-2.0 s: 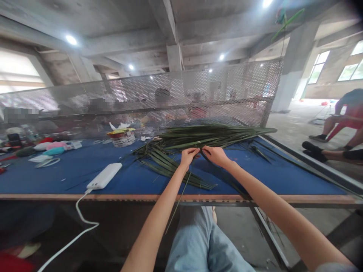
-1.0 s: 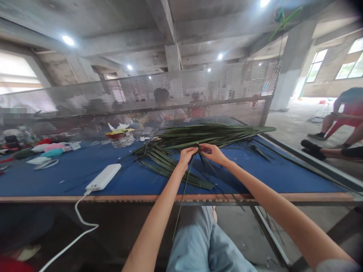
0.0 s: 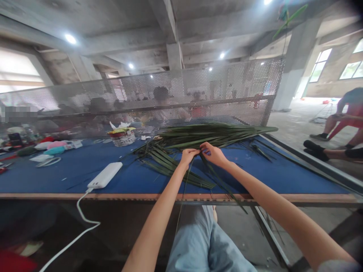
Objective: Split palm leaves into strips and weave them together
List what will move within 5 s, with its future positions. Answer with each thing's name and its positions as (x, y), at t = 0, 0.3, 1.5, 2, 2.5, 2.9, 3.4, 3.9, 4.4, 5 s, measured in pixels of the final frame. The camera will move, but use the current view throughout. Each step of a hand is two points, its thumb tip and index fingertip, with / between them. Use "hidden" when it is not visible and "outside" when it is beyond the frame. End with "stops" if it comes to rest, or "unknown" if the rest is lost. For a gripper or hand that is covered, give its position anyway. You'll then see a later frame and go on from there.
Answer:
right hand: (204, 153)/(200, 147) (204, 153)/(199, 144) (204, 152)/(197, 146) (200, 150)/(199, 152) (198, 153)/(201, 159) (200, 157)/(202, 162) (200, 152)/(203, 160) (199, 151)/(203, 157) stops

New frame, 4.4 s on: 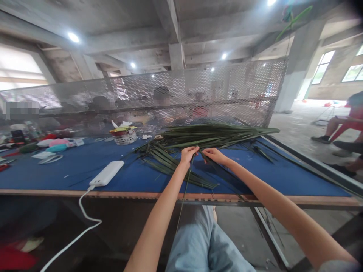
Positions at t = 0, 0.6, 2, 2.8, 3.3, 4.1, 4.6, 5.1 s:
left hand: (201, 147)/(199, 149) (199, 146)/(199, 148) (202, 146)/(201, 153) (207, 151)/(203, 156) (205, 152)/(201, 157) (195, 151)/(198, 149) (199, 152)/(202, 151) (200, 153)/(202, 152)
right hand: (201, 152)/(204, 158) (203, 155)/(202, 157) (202, 151)/(205, 149) (204, 150)/(205, 150) (205, 144)/(206, 142) (210, 152)/(199, 150) (201, 152)/(204, 157) (202, 151)/(203, 153)

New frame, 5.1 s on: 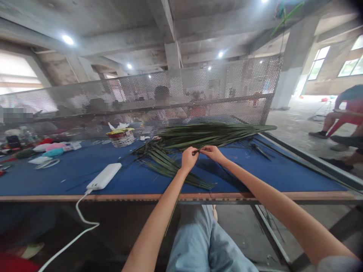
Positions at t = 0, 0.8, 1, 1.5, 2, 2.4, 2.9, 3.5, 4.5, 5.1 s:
right hand: (199, 151)/(200, 153) (201, 150)/(201, 153) (201, 150)/(202, 153) (201, 151)/(207, 156) (204, 145)/(209, 145) (201, 147)/(203, 152) (202, 149)/(205, 153) (202, 150)/(204, 153) (213, 139)/(213, 129) (209, 141)/(206, 141)

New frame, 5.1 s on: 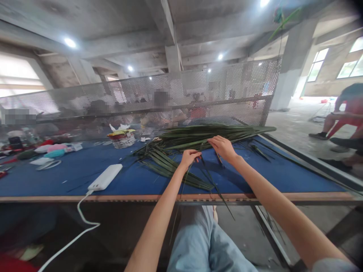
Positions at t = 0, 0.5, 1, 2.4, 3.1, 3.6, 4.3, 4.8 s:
right hand: (210, 142)/(207, 142) (202, 146)/(203, 151) (202, 149)/(203, 152) (202, 148)/(206, 155) (202, 144)/(204, 152) (200, 148)/(204, 153) (204, 150)/(199, 142) (200, 152)/(197, 148)

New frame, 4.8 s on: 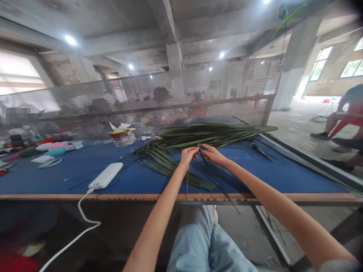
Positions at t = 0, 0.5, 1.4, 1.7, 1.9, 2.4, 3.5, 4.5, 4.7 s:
right hand: (200, 151)/(197, 147) (200, 150)/(200, 148) (202, 148)/(200, 145) (202, 147)/(204, 147) (204, 147)/(203, 149) stops

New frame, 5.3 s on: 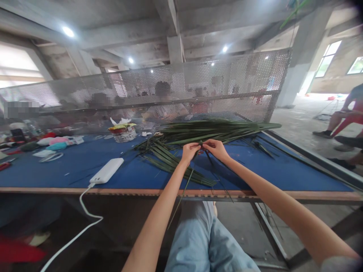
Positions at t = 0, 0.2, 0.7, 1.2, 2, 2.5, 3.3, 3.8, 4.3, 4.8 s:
right hand: (203, 145)/(203, 146) (203, 146)/(203, 145) (202, 147)/(203, 147) (201, 149)/(204, 145) (201, 147)/(205, 151) (200, 150)/(204, 155) (202, 148)/(203, 150) stops

